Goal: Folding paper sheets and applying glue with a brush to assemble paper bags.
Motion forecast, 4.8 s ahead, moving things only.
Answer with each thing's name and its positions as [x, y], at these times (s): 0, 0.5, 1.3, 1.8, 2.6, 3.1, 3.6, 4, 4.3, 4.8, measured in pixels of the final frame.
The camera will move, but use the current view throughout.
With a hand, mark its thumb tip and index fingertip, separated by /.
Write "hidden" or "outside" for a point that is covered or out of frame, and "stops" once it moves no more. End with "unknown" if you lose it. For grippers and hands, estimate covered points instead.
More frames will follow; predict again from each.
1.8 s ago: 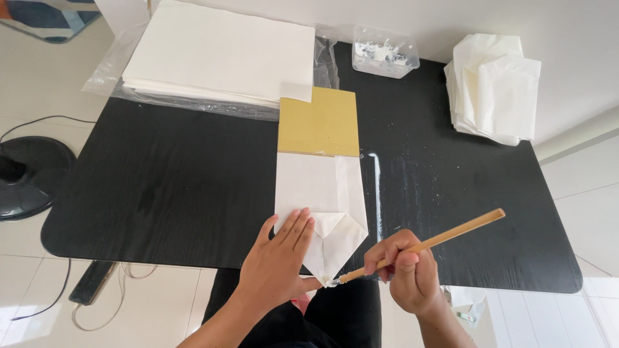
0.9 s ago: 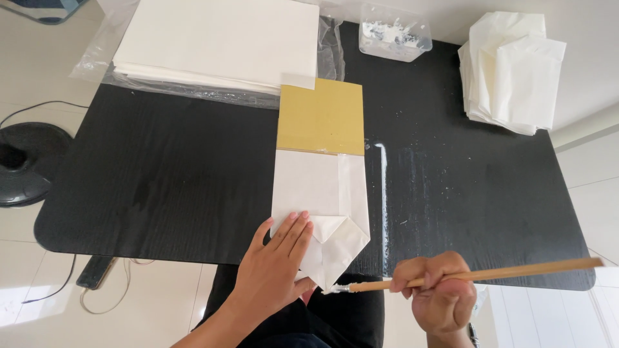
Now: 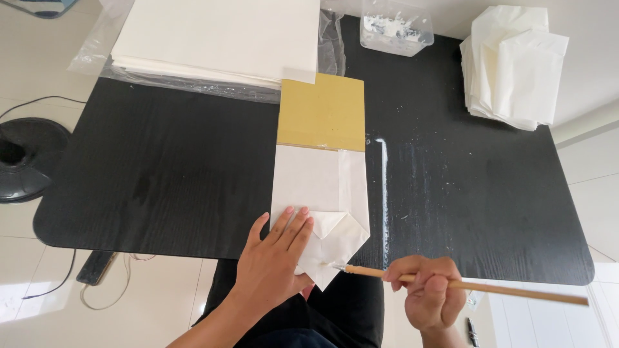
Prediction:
wooden-handled glue brush: [455, 284] [474, 284] [439, 248] [469, 259] [403, 342] [408, 336] [391, 341] [396, 328] [414, 328] [423, 333]
right hand: [438, 272]/[419, 283] [484, 279]/[458, 285] [426, 241]/[414, 243] [452, 252]/[438, 253] [398, 332]/[389, 340] [408, 334]/[397, 334] [385, 336]/[370, 342] [395, 324]/[389, 333] [411, 320]/[399, 330] outside/[423, 331]

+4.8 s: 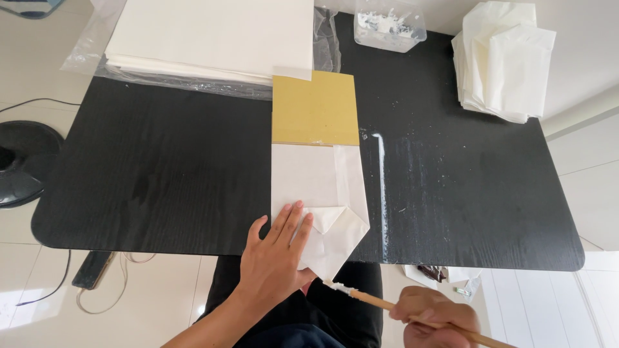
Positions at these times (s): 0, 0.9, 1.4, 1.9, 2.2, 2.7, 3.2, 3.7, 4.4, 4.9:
wooden-handled glue brush: [426, 318] [445, 278] [444, 275] [428, 265] [447, 275] [444, 284] [448, 278] [459, 281] [458, 283] [459, 275]
left hand: [317, 259]/[309, 216] [313, 265]/[311, 217] [312, 267]/[310, 217] [312, 266]/[310, 217] [315, 262]/[310, 217] [315, 264]/[309, 219] [310, 265]/[309, 219] [309, 261]/[307, 221] [307, 260]/[307, 221] [303, 257]/[305, 222]
right hand: [457, 333]/[425, 316] [434, 280]/[406, 277] [433, 277]/[409, 279] [418, 263]/[398, 268] [443, 276]/[420, 282] [432, 280]/[412, 284] [442, 280]/[419, 278] [449, 286]/[433, 283] [440, 284]/[422, 285] [446, 277]/[426, 281]

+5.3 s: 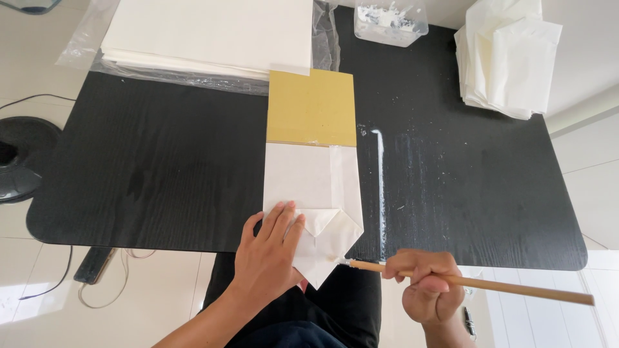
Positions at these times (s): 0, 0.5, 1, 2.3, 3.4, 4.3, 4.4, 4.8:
wooden-handled glue brush: [464, 281] [470, 282] [471, 283] [420, 243] [437, 252] [425, 246] [417, 247] [441, 247]
right hand: [441, 282]/[417, 277] [450, 287]/[422, 279] [455, 284]/[428, 279] [404, 249]/[387, 258] [417, 256]/[393, 258] [411, 248]/[391, 253] [403, 249]/[386, 252] [431, 249]/[406, 256]

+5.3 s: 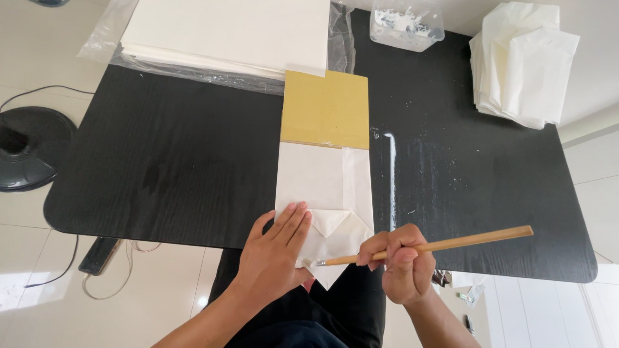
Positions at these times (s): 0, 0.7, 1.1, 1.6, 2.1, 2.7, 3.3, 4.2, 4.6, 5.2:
wooden-handled glue brush: [424, 247] [433, 271] [449, 275] [464, 283] [455, 274] [453, 263] [453, 263] [482, 261] [484, 264] [481, 259]
left hand: [315, 255]/[308, 214] [312, 253]/[308, 215] [321, 271]/[309, 216] [323, 265]/[309, 215] [319, 257]/[309, 217] [322, 258]/[308, 216] [325, 257]/[308, 216] [310, 265]/[308, 217] [309, 265]/[308, 217] [301, 261]/[307, 217]
right hand: [408, 250]/[392, 255] [417, 272]/[403, 279] [437, 276]/[414, 277] [452, 286]/[428, 288] [443, 278]/[420, 279] [441, 265]/[417, 268] [443, 266]/[419, 270] [476, 263]/[446, 267] [476, 265]/[446, 266] [463, 253]/[457, 249]

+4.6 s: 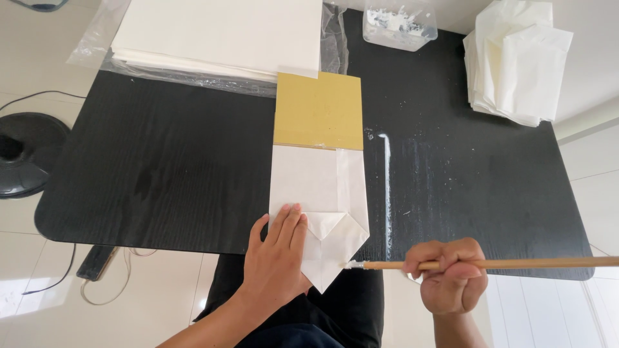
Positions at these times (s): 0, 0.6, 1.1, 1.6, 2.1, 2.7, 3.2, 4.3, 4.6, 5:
wooden-handled glue brush: [480, 264] [476, 259] [483, 245] [468, 233] [479, 145] [415, 32] stops
white paper bag: [319, 205] [319, 205] [317, 205] [318, 201] [319, 202] [316, 197] [315, 201] [281, 253] [271, 257] [267, 248]
yellow cardboard template: [318, 113] [318, 113] [318, 113] [318, 113] [318, 113] [318, 113] [318, 113] [309, 194] [305, 205] [339, 223]
left hand: [305, 267]/[303, 219] [298, 263]/[303, 219] [311, 261]/[303, 217] [336, 250]/[304, 204] [334, 236]/[318, 219] [334, 248]/[332, 214] [332, 255]/[330, 220] [273, 275]/[261, 293] [283, 260]/[283, 276] [277, 261]/[273, 274]
right hand: [471, 265]/[442, 267] [458, 253]/[452, 249] [476, 238]/[470, 233] [467, 232]/[464, 224] [460, 129]/[451, 120] [408, 29]/[408, 24] [394, 66]/[404, 67] [333, 187]/[355, 156] [316, 184]/[348, 140] [409, 197]/[431, 220]

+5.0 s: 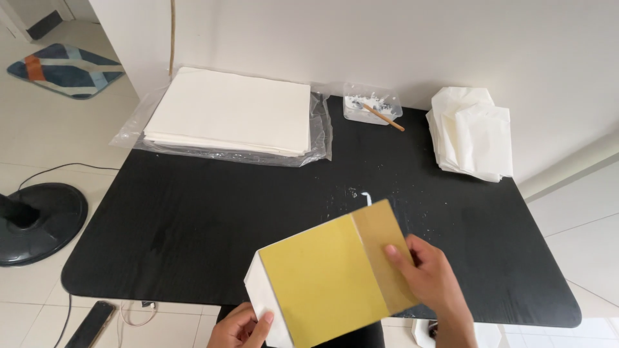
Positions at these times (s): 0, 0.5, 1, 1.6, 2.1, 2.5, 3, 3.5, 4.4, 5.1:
white paper bag: [265, 302] [285, 291] [230, 280] [213, 303] [341, 245] [486, 158] [472, 142] stops
yellow cardboard template: [331, 276] [371, 303] [407, 298] [328, 239] [326, 187] [321, 220] [296, 211] [296, 212] [318, 236] [311, 261]
left hand: [274, 314]/[271, 328] [281, 297]/[286, 307] [170, 276]/[173, 281] [167, 303]/[161, 313] [316, 222]/[314, 232] [349, 229]/[345, 209] [317, 232]/[315, 229] [311, 233]/[318, 234] [306, 259]/[270, 220] [304, 257]/[279, 211]
right hand: [388, 247]/[410, 267] [440, 318]/[443, 334] [481, 298]/[466, 285] [320, 177]/[320, 176] [374, 236]/[368, 213] [541, 148]/[543, 139] [456, 124]/[491, 130] [459, 120]/[495, 127] [368, 232]/[376, 207] [326, 268]/[355, 227]

